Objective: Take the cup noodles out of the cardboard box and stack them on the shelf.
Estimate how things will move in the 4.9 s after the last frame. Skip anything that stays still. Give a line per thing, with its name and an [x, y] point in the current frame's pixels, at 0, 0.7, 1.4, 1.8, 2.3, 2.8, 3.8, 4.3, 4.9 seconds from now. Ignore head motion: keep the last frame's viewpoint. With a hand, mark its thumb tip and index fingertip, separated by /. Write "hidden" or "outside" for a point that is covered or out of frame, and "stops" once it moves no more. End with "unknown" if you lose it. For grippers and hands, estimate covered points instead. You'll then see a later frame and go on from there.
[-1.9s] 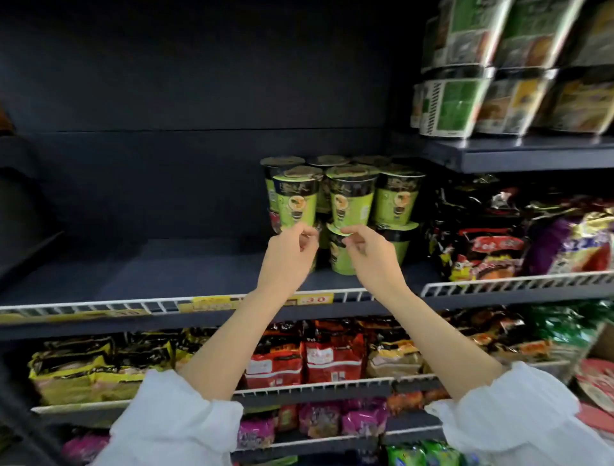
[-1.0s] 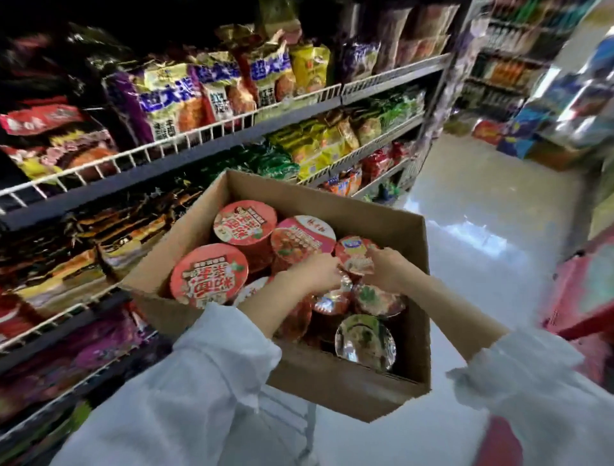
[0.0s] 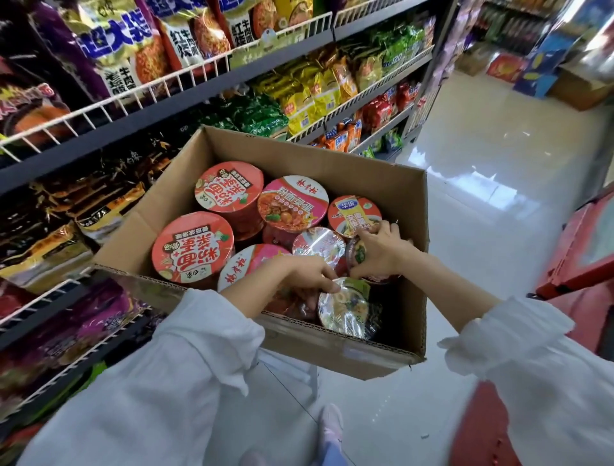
green noodle cup with black rim: [345, 307] [205, 218] hidden hidden hidden hidden outside outside outside
pink noodle cup with dark lid: [369, 258] [318, 229] outside hidden outside outside outside outside hidden
left hand: [338, 288]/[331, 294] [192, 190]/[201, 201] unknown
right hand: [346, 275]/[358, 229] [291, 226]/[327, 164] outside unknown

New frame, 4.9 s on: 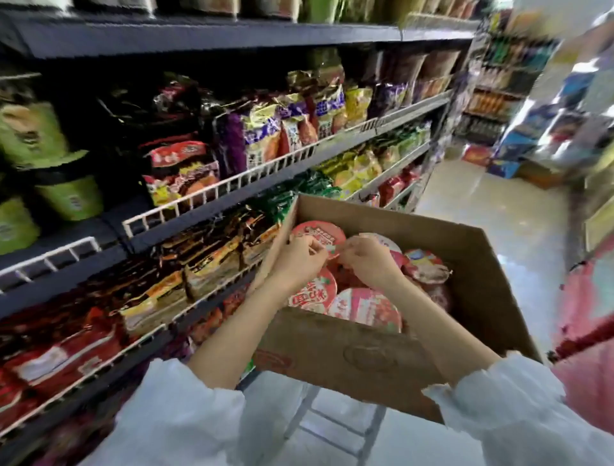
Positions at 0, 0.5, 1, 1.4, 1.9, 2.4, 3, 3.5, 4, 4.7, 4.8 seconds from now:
small red noodle cup with yellow label: hidden [416, 290] [420, 294] [428, 279] [428, 218] [251, 213] outside outside outside outside outside
small red noodle cup with yellow label: [426, 268] [433, 259] [432, 262] [439, 255] [454, 226] [299, 239] outside outside outside outside outside
left hand: [326, 251]/[328, 257] [414, 292]/[391, 282] [405, 282]/[389, 271] [409, 261]/[404, 263] [387, 209]/[396, 210] [196, 218]/[202, 220] unknown
right hand: [342, 256]/[335, 260] [421, 271]/[434, 265] [424, 271]/[427, 283] [437, 262]/[436, 269] [447, 234]/[442, 236] [295, 230]/[292, 233] outside outside outside outside [102, 272]/[85, 273]

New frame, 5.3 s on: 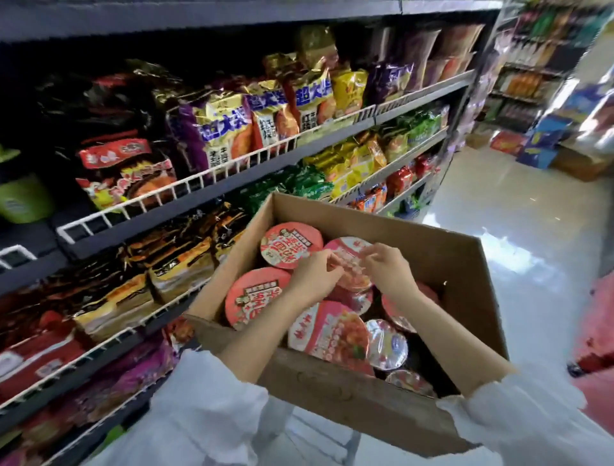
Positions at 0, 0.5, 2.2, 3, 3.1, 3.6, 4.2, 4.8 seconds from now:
small red noodle cup with yellow label: [411, 383] [411, 383] [411, 383] [426, 345] [421, 334] [353, 260] outside hidden
small red noodle cup with yellow label: [386, 344] [385, 340] [420, 312] [430, 285] [430, 275] [385, 191] [55, 231] outside
left hand: [340, 267]/[341, 268] [376, 323]/[372, 272] [403, 366]/[391, 349] [400, 321]/[397, 322] [397, 311]/[394, 318] [321, 244]/[321, 249] outside unknown
right hand: [367, 259]/[356, 256] [382, 335]/[376, 309] [435, 344]/[411, 283] [429, 321]/[417, 252] [424, 312]/[417, 242] [370, 219]/[376, 160] outside/[2, 180] unknown

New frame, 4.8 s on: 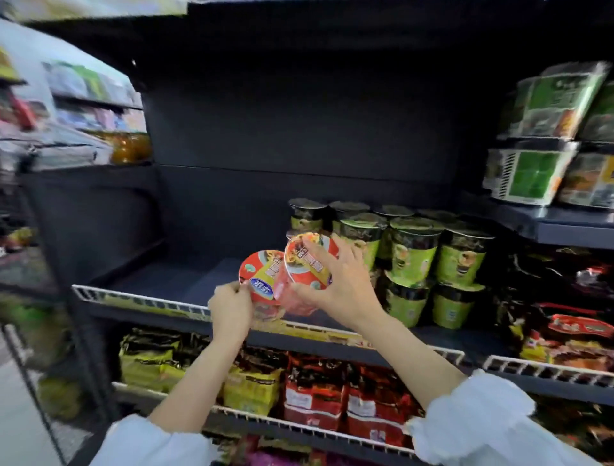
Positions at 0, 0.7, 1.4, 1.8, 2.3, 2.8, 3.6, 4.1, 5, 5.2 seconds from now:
small red noodle cup with yellow label: [266, 282] [212, 250] [232, 253] [245, 273] [267, 281] [275, 275] stops
small red noodle cup with yellow label: [307, 269] [255, 234] [270, 259] [272, 251] stops
left hand: [244, 278]/[254, 294] [191, 242]/[196, 252] [215, 240]/[213, 242] [228, 256]/[230, 258] [245, 261]/[248, 261] [310, 314]/[313, 312] outside outside outside outside
right hand: [288, 283]/[304, 235] [238, 236]/[258, 219] [252, 248]/[269, 242] [248, 242]/[248, 243] [274, 263]/[270, 258] [337, 308]/[327, 308] outside outside outside outside

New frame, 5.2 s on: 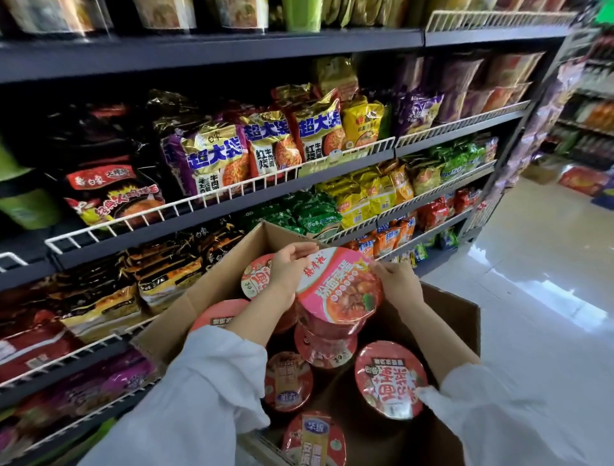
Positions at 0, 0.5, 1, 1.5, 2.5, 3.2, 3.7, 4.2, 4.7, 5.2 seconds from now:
large pink and white noodle bowl: [338, 290] [336, 293] [339, 292] [177, 296] hidden outside outside outside outside outside
large pink and white noodle bowl: [328, 334] [330, 333] [333, 346] [164, 409] outside outside outside outside outside outside
left hand: [305, 265]/[315, 253] [306, 261]/[321, 277] [306, 268]/[321, 280] [117, 255]/[145, 267] unknown
right hand: [373, 260]/[378, 286] [372, 270]/[351, 290] [379, 263]/[361, 284] [243, 240]/[224, 257] unknown

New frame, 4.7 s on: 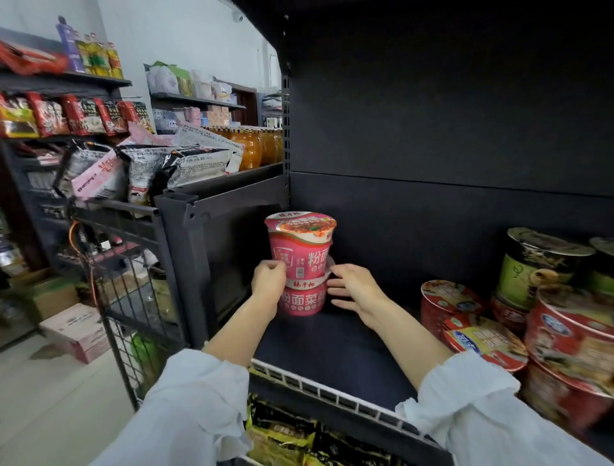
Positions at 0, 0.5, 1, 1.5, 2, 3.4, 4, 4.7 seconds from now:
left hand: [283, 264]/[286, 265] [471, 438]/[493, 434] unknown
right hand: [333, 268]/[326, 272] [550, 439]/[516, 436] unknown

